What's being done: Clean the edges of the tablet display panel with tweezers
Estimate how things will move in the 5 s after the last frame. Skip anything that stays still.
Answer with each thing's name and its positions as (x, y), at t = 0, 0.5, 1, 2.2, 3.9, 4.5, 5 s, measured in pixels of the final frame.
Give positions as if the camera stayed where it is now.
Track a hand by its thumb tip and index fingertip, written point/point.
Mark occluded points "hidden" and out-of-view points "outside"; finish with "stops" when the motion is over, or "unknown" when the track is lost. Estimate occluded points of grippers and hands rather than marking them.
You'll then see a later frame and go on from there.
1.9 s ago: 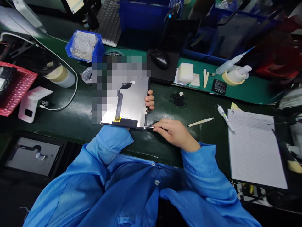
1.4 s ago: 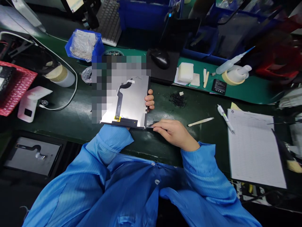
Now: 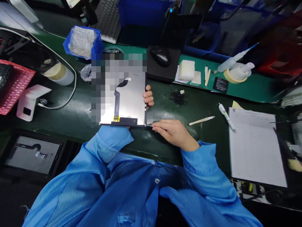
tablet display panel with flex cable: (123, 95) (123, 95) (122, 96) (122, 96) (129, 103) (130, 106) (131, 107)
metal tweezers: (156, 126) (156, 127) (157, 127) (159, 126) (162, 110) stops
cream pointed pry stick: (201, 120) (201, 120) (201, 120) (201, 120) (200, 120) (187, 116) (183, 116)
left hand: (140, 86)/(147, 89) (139, 84)/(147, 88) (138, 84)/(145, 88) (132, 80)/(144, 84) (151, 93)/(162, 93) unknown
right hand: (154, 128)/(150, 129) (154, 128)/(150, 129) (152, 129)/(150, 127) (152, 127)/(150, 127) (200, 119)/(198, 114) (180, 118)/(180, 117) (172, 117)/(171, 115)

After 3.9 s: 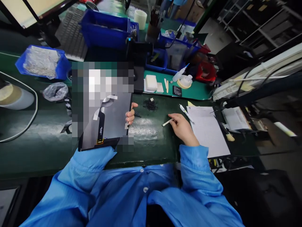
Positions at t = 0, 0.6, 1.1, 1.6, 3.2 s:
cream pointed pry stick: (170, 120) (159, 120) (156, 120) stops
right hand: (170, 120)/(167, 116) (154, 122)/(154, 121) (148, 122)/(148, 121) (148, 122)/(147, 121) (148, 122)/(146, 123)

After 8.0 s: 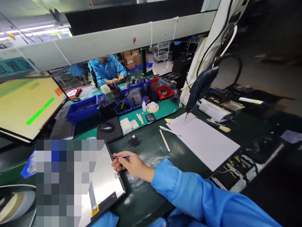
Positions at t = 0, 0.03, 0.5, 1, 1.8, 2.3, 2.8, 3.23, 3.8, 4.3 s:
tablet display panel with flex cable: hidden hidden hidden hidden (86, 186) (85, 187) (86, 188) (97, 195) (96, 199) (90, 197)
metal tweezers: (124, 156) (124, 156) (130, 160) (128, 163) (132, 160) (127, 162) (126, 166) (128, 163) (126, 164) (128, 159)
right hand: (118, 158)/(115, 157) (118, 159)/(115, 157) (119, 156)/(118, 163) (116, 164)/(117, 163) (120, 157)/(118, 163) (115, 166)/(116, 172) (112, 174)/(119, 177) (114, 169)/(123, 173) (113, 169)/(121, 173) (126, 160)/(123, 159)

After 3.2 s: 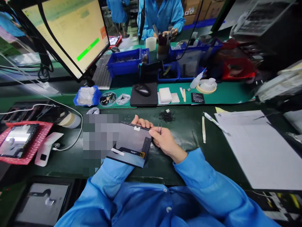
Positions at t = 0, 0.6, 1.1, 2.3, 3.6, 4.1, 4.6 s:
tablet display panel with flex cable: (126, 143) (125, 144) (120, 141) (126, 144) (125, 142) (126, 143) (120, 149)
metal tweezers: (159, 131) (156, 131) (156, 128) (170, 125) stops
left hand: (135, 117)/(142, 128) (132, 116)/(137, 130) (125, 115)/(129, 125) (133, 117)/(140, 130) (134, 115)/(136, 128) (135, 114)/(140, 130) (137, 119)/(140, 132)
right hand: (148, 130)/(151, 137) (147, 130)/(149, 136) (156, 128)/(151, 125) (153, 134)/(150, 135) (146, 131)/(147, 134) (151, 134)/(150, 134) (151, 133)/(149, 135)

